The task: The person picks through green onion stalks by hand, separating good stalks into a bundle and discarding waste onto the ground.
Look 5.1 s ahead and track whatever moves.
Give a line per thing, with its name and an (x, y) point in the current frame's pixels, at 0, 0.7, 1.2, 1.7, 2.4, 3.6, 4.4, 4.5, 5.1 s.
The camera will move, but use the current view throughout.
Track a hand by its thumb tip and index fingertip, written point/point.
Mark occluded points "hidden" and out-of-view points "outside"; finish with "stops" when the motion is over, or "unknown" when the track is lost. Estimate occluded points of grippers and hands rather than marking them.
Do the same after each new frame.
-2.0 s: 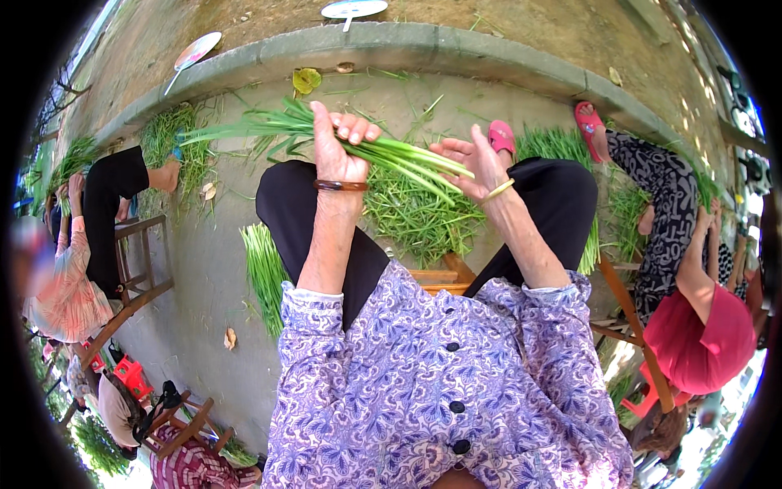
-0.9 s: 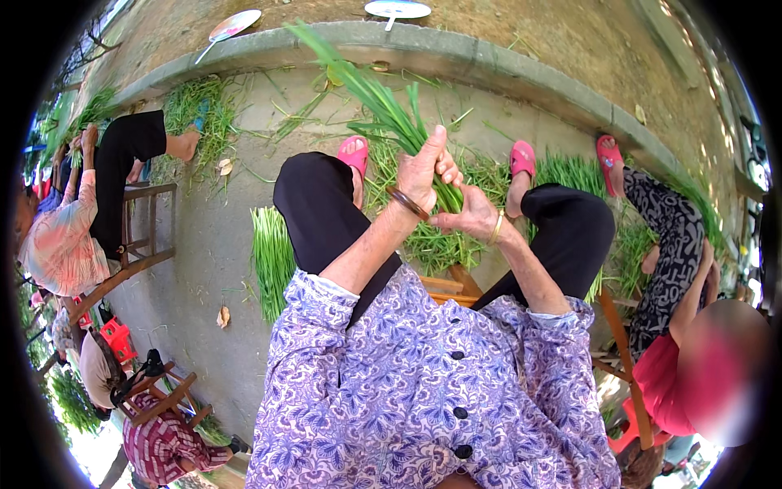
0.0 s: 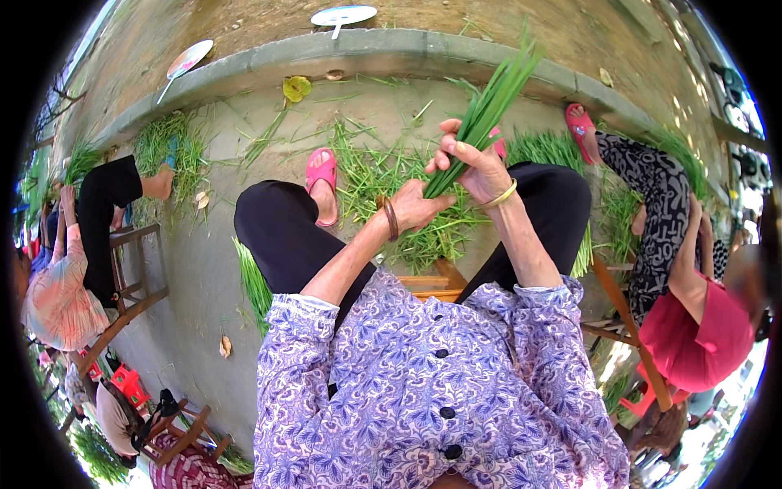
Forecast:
bundle of green onion stalks: (464, 149) (484, 158) (479, 152) (457, 148) (451, 150) (430, 145) (379, 132) (379, 131) (354, 145)
left hand: (453, 199)/(432, 213) (432, 185)/(419, 187) (433, 191)/(420, 191) (429, 188)/(413, 193) (424, 190)/(404, 194) (420, 188)/(398, 201) (392, 150)/(383, 182) (390, 149)/(383, 181) (351, 121)/(365, 152)
right hand: (460, 145)/(443, 125) (481, 140)/(467, 134) (504, 122)/(486, 112) (553, 113)/(530, 104) (545, 115)/(536, 110) (574, 117)/(572, 121) (510, 133)/(504, 128) (509, 133)/(502, 128) (459, 156)/(455, 159)

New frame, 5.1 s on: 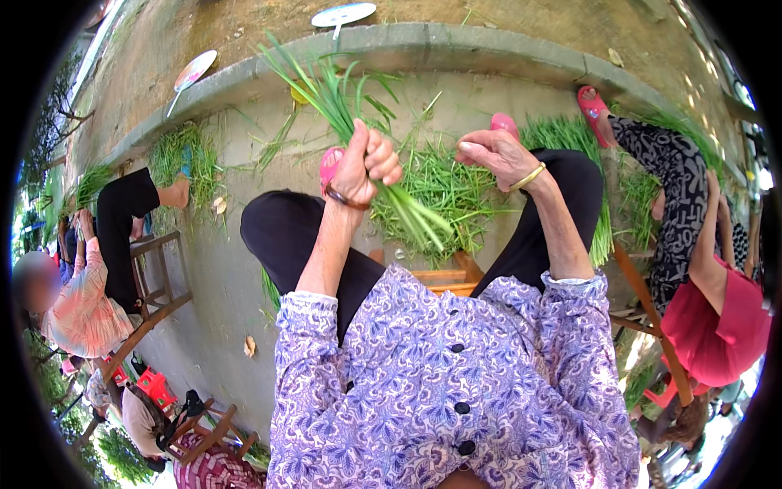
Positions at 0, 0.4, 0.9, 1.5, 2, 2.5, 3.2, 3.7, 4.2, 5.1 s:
bundle of green onion stalks: (358, 144) (336, 150) (349, 141) (351, 139) (354, 145) (342, 139) (346, 142) (297, 143) (254, 163) (273, 177)
left hand: (353, 121)/(369, 150) (311, 120)/(335, 138) (350, 118)/(370, 140) (353, 115)/(365, 132) (350, 116)/(363, 142) (330, 106)/(344, 133) (325, 105)/(338, 131) (269, 119)/(292, 133) (225, 142)/(251, 156) (243, 157)/(263, 171)
right hand: (466, 148)/(462, 151) (449, 152)/(442, 152) (412, 195)/(423, 173) (400, 197)/(416, 184) (403, 201)/(419, 189) (443, 232)/(453, 217) unknown

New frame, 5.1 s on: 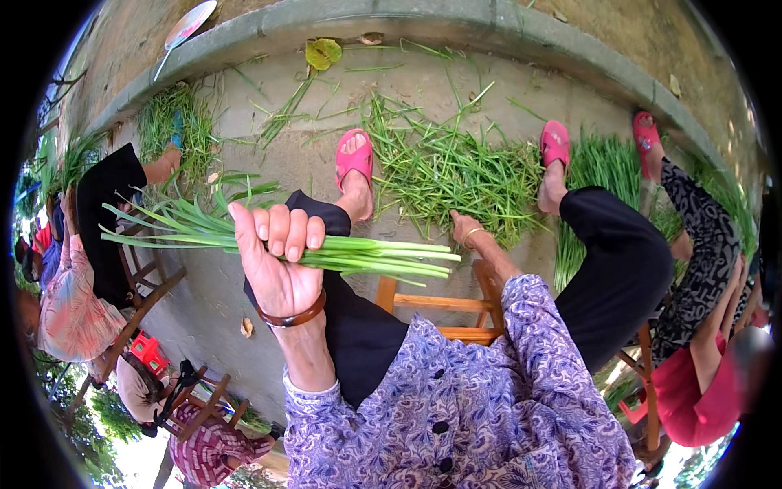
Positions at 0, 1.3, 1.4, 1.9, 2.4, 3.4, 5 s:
bundle of green onion stalks: (279, 242) (278, 242) (285, 251) (296, 232) (385, 214) (285, 228) (395, 204)
single green onion stalk: hidden (491, 123) (488, 122) (508, 120) (522, 212) (413, 95) (464, 229)
left hand: (230, 205)/(262, 236) (227, 205)/(258, 236) (235, 209)/(266, 240) (302, 192)/(328, 216) (447, 238)/(443, 231) (339, 203)/(351, 201) (454, 206)/(458, 199)
right hand: (457, 230)/(450, 214) (499, 128)/(500, 126) (493, 131)/(495, 131) (515, 125)/(500, 118) (522, 210)/(518, 207) (627, 147)/(621, 147) (486, 234)/(462, 242)

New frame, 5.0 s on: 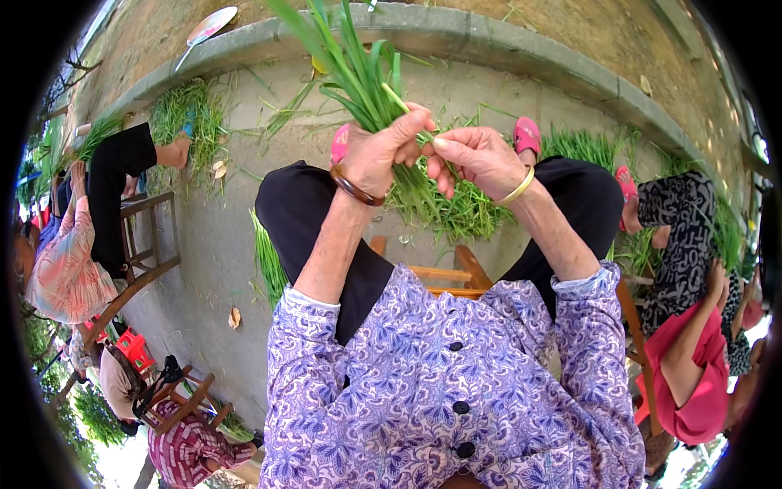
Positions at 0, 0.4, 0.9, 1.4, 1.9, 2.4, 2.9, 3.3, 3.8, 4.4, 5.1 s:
bundle of green onion stalks: (376, 112) (331, 110) (328, 116) (260, 129) (252, 132) (249, 136) (287, 120) (376, 110) (412, 108) (372, 115) (406, 141)
single green onion stalk: (428, 134) (403, 115) (387, 110) (359, 100) (354, 106) (285, 105) (326, 104) (419, 126) (448, 129) (499, 107) (500, 154)
left hand: (417, 110)/(422, 112) (359, 90)/(377, 82) (339, 86)/(356, 84) (263, 97)/(276, 92) (255, 100)/(267, 95) (258, 103)/(271, 95) (301, 96)/(321, 88) (414, 112)/(421, 114) (448, 128)/(450, 130) (407, 106)/(413, 109) (429, 127)/(446, 141)
right hand: (445, 138)/(429, 151) (456, 137)/(437, 146) (466, 140)/(453, 150) (530, 132)/(522, 135) (531, 140)/(525, 138) (564, 93)/(556, 99) (504, 121)/(496, 119) (448, 144)/(420, 173) (474, 132)/(451, 126) (541, 94)/(527, 95) (497, 118)/(479, 130)

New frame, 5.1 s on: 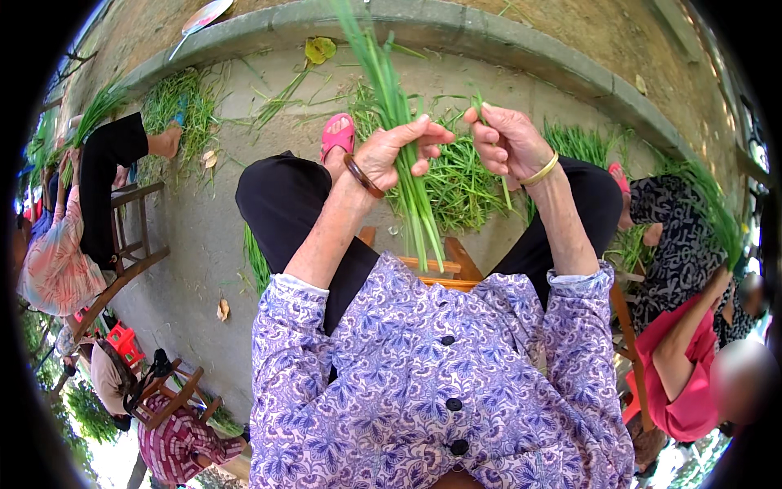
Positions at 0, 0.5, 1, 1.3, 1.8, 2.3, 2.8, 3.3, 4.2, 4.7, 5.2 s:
bundle of green onion stalks: (397, 128) (395, 125) (367, 127) (366, 125) (371, 116) (382, 114) (386, 111) (414, 117) (475, 125) (481, 129) (481, 110)
single green onion stalk: (492, 143) (453, 154) (425, 141) (421, 148) hidden hidden hidden hidden hidden hidden hidden
left hand: (421, 114)/(438, 129) (415, 105)/(434, 111) (365, 84)/(384, 86) (367, 87)/(382, 90) (370, 79)/(386, 88) (384, 77)/(400, 92) (396, 80)/(408, 100) (429, 99)/(425, 133) (465, 160)/(450, 165) (443, 153)/(434, 144) (432, 138)/(422, 131)
right hand: (490, 106)/(471, 118) (452, 135)/(438, 156) (438, 152)/(429, 165) (433, 155)/(430, 167) (431, 152)/(424, 155) (418, 194)/(413, 189) (407, 191)/(423, 203) (444, 195)/(410, 179) (520, 118)/(504, 86) (559, 121)/(543, 77) (599, 94)/(582, 73)

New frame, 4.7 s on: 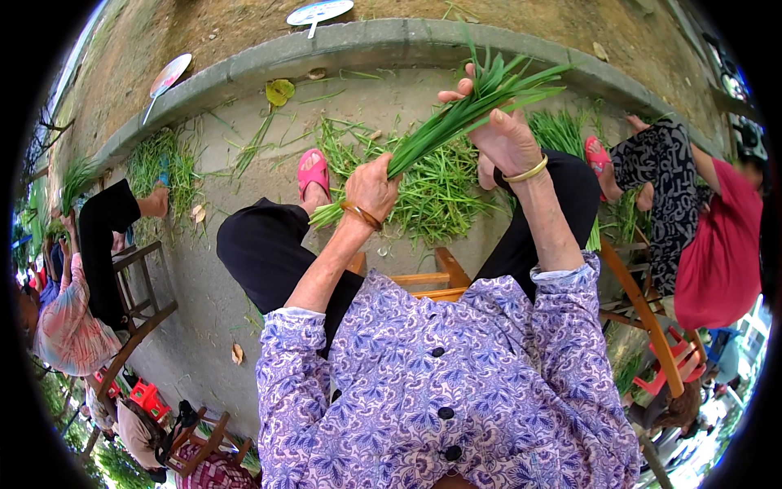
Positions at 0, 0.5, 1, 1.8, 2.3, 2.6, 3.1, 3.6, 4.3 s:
bundle of green onion stalks: (428, 138) (423, 120) (410, 106) (286, 154) (235, 177) (242, 190) (241, 187) (239, 195) (237, 193)
handful of green onion scraps: hidden hidden hidden hidden (436, 179) (436, 179) (423, 173) (440, 120) (374, 193)
left hand: (403, 169)/(392, 163) (388, 158)/(378, 153) (371, 143)/(362, 137) (269, 113)/(283, 133) (192, 152)/(207, 165) (201, 154)/(214, 168) (201, 154)/(215, 169) (195, 158)/(209, 172) (192, 157)/(205, 171)
right hand: (494, 110)/(472, 71) (534, 70)/(511, 55) (579, 67)/(558, 53) (569, 64)/(558, 58) (430, 166)/(430, 163) (422, 202)/(430, 170) (425, 188)/(427, 171) (448, 137)/(446, 132) (400, 209)/(395, 198)

